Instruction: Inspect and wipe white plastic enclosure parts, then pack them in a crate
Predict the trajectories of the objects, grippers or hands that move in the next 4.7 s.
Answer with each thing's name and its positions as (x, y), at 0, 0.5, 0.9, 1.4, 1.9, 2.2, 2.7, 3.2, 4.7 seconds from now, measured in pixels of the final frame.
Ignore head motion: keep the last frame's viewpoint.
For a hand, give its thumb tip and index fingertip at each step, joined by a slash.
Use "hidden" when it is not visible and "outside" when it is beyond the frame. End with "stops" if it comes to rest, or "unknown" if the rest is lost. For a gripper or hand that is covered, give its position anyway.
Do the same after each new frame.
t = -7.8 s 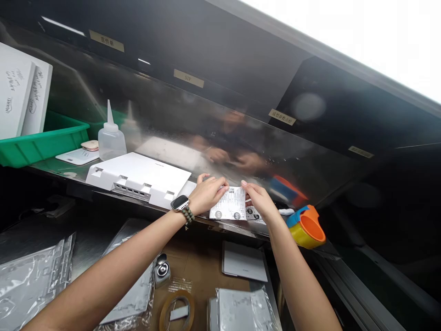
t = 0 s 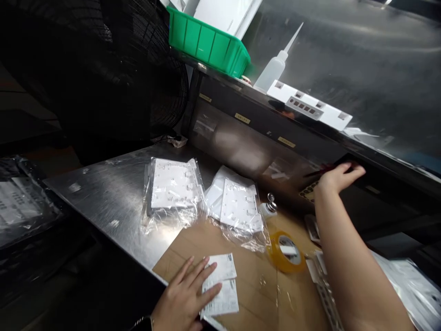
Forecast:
red pen: (320, 171) (283, 260) (266, 267) (257, 263) (264, 292) (257, 281) (258, 276) (250, 250) (301, 240)
left hand: (204, 313)/(222, 284) (204, 323)/(222, 286) (207, 317)/(222, 287) (207, 321)/(223, 286) (212, 297)/(222, 284) (211, 298)/(222, 283) (210, 297)/(222, 283) (210, 297)/(222, 284) (207, 302)/(222, 285)
right hand: (345, 150)/(339, 146) (296, 235)/(287, 244) (280, 245)/(265, 250) (270, 246)/(242, 251) (235, 269)/(244, 275) (233, 272)/(246, 285) (233, 271)/(247, 283) (230, 247)/(240, 255) (307, 249)/(311, 232)

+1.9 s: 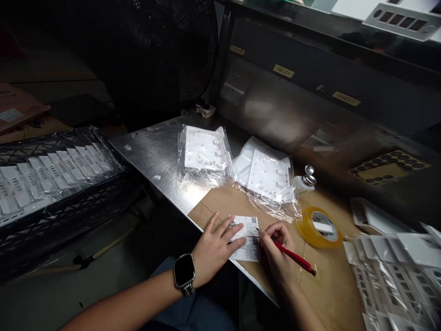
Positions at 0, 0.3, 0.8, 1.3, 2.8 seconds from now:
red pen: (289, 254) (282, 243) (283, 239) (276, 216) (346, 215)
right hand: (259, 229)/(268, 236) (257, 231)/(270, 244) (257, 231)/(271, 243) (255, 211)/(266, 219) (353, 225)/(364, 208)

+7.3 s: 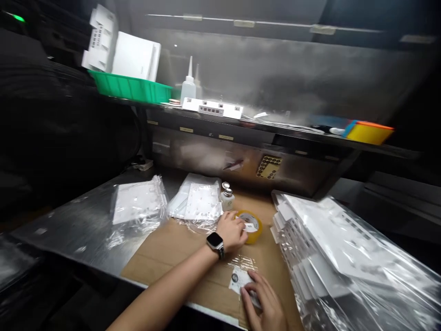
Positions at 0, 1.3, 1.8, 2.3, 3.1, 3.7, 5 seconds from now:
white printed label card: (244, 225) (245, 218) (226, 202) (235, 150) (246, 83) (288, 42) (367, 99)
white printed label card: (243, 285) hidden (229, 205) (239, 149) (253, 79) (299, 36) (398, 90)
white plastic router enclosure: (213, 109) (213, 109) (213, 109) (214, 107) (215, 94) (239, 71) (268, 122)
left hand: (247, 232)/(247, 229) (235, 215)/(243, 214) (223, 204)/(227, 196) (187, 96)/(180, 95) (192, 70)/(190, 79) (209, 35)/(205, 44) (217, 89)/(217, 100)

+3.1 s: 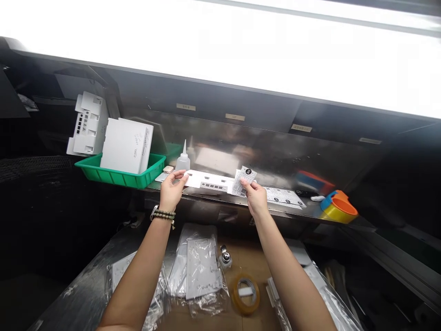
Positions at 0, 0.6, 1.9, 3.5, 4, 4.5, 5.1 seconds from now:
white printed label card: (240, 183) (278, 184) (341, 287) hidden (277, 302) (280, 302) (283, 301)
white printed label card: (246, 180) (286, 184) (361, 296) hidden (284, 298) (287, 297) (291, 297)
white plastic router enclosure: (211, 181) (234, 180) (262, 230) (277, 198) stops
left hand: (189, 175)/(186, 171) (208, 173)/(202, 166) (220, 238)/(217, 218) (247, 189)/(245, 186) (204, 189)/(205, 183) (207, 198)/(208, 188) (195, 185)/(198, 185)
right hand: (241, 180)/(241, 178) (283, 184)/(280, 179) (343, 294)/(336, 285) unknown

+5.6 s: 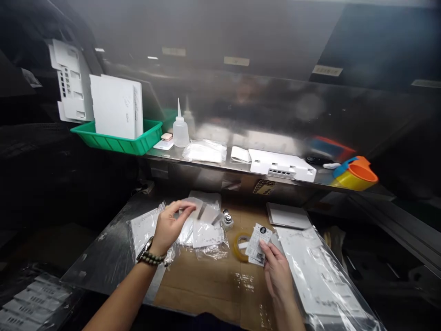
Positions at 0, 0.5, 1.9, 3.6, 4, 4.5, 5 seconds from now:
white printed label card: (257, 245) (238, 244) (226, 240) (235, 244) (226, 233) (209, 251) (206, 261)
white printed label card: (263, 244) (243, 242) (229, 238) (237, 242) (230, 230) (219, 249) (215, 254)
small clear plastic bags: (203, 212) (191, 247) (189, 244) hidden (208, 264) (210, 258) (204, 265)
left hand: (194, 207)/(195, 208) (191, 236)/(192, 241) (190, 241)/(179, 246) unknown
right hand: (262, 243)/(259, 240) (243, 242)/(240, 237) (230, 239)/(228, 245) (237, 241)/(238, 247) (231, 231)/(233, 235) (219, 253)/(225, 253) (216, 254)/(218, 260)

